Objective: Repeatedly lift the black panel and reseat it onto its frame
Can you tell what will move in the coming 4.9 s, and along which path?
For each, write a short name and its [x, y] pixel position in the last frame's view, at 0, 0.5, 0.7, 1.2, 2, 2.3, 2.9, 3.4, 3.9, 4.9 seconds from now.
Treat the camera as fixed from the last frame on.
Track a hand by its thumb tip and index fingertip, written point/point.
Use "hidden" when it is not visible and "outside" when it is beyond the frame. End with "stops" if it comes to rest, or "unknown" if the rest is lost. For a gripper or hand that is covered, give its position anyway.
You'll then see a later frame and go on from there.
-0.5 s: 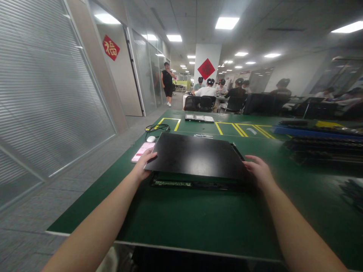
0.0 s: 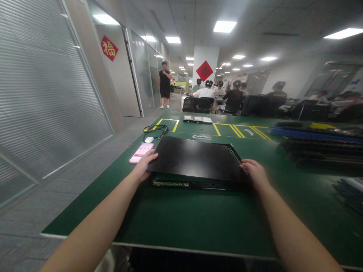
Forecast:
left hand: [161, 156]/[160, 150] [166, 157]/[166, 152] [167, 157]/[167, 152] [166, 155]/[165, 153] [164, 158]/[164, 155] [163, 159]/[166, 154] [167, 159]/[165, 156] [163, 157]/[162, 157] [166, 162]/[162, 158] [164, 159]/[164, 158]
right hand: [243, 165]/[241, 162] [247, 163]/[245, 163] [247, 164]/[244, 163] [244, 165]/[242, 165] stops

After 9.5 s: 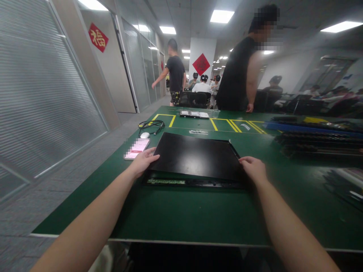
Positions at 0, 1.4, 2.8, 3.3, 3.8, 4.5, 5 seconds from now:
left hand: [161, 157]/[160, 148] [159, 156]/[162, 148] [159, 154]/[160, 148] [161, 158]/[161, 154] [162, 161]/[161, 156] [161, 162]/[160, 157] [163, 164]/[162, 152]

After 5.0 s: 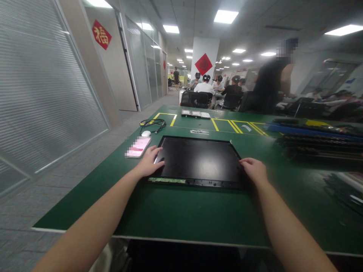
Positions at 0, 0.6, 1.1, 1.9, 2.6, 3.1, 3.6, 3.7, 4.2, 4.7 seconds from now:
left hand: [164, 162]/[163, 151] [163, 176]/[168, 164] [164, 175]/[168, 167] [165, 176]/[168, 163] [163, 164]/[163, 153] [157, 161]/[161, 153] [156, 160]/[159, 150] [156, 161]/[159, 150] [156, 155]/[157, 144] [157, 154]/[156, 145]
right hand: [244, 163]/[239, 163] [244, 163]/[240, 163] [244, 163]/[240, 163] [244, 167]/[240, 162] [244, 164]/[240, 162] [253, 164]/[249, 161] [245, 166]/[241, 163] stops

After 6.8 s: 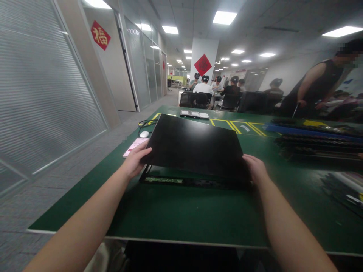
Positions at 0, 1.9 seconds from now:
flat black panel: [196, 145] [259, 154]
left hand: [155, 150]/[157, 140] [162, 162]/[164, 160]
right hand: [241, 156]/[240, 155] [267, 162]/[272, 162]

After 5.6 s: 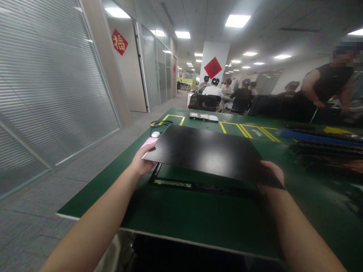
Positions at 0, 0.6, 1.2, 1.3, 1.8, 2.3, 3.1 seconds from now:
flat black panel: [209, 152] [192, 149] [201, 154] [202, 154] [203, 157] stops
left hand: [156, 145]/[158, 143] [150, 143]/[152, 141] [163, 150]/[164, 147] [164, 151]/[165, 147] [168, 152]/[167, 150] [167, 153]/[168, 149] [169, 154]/[171, 151]

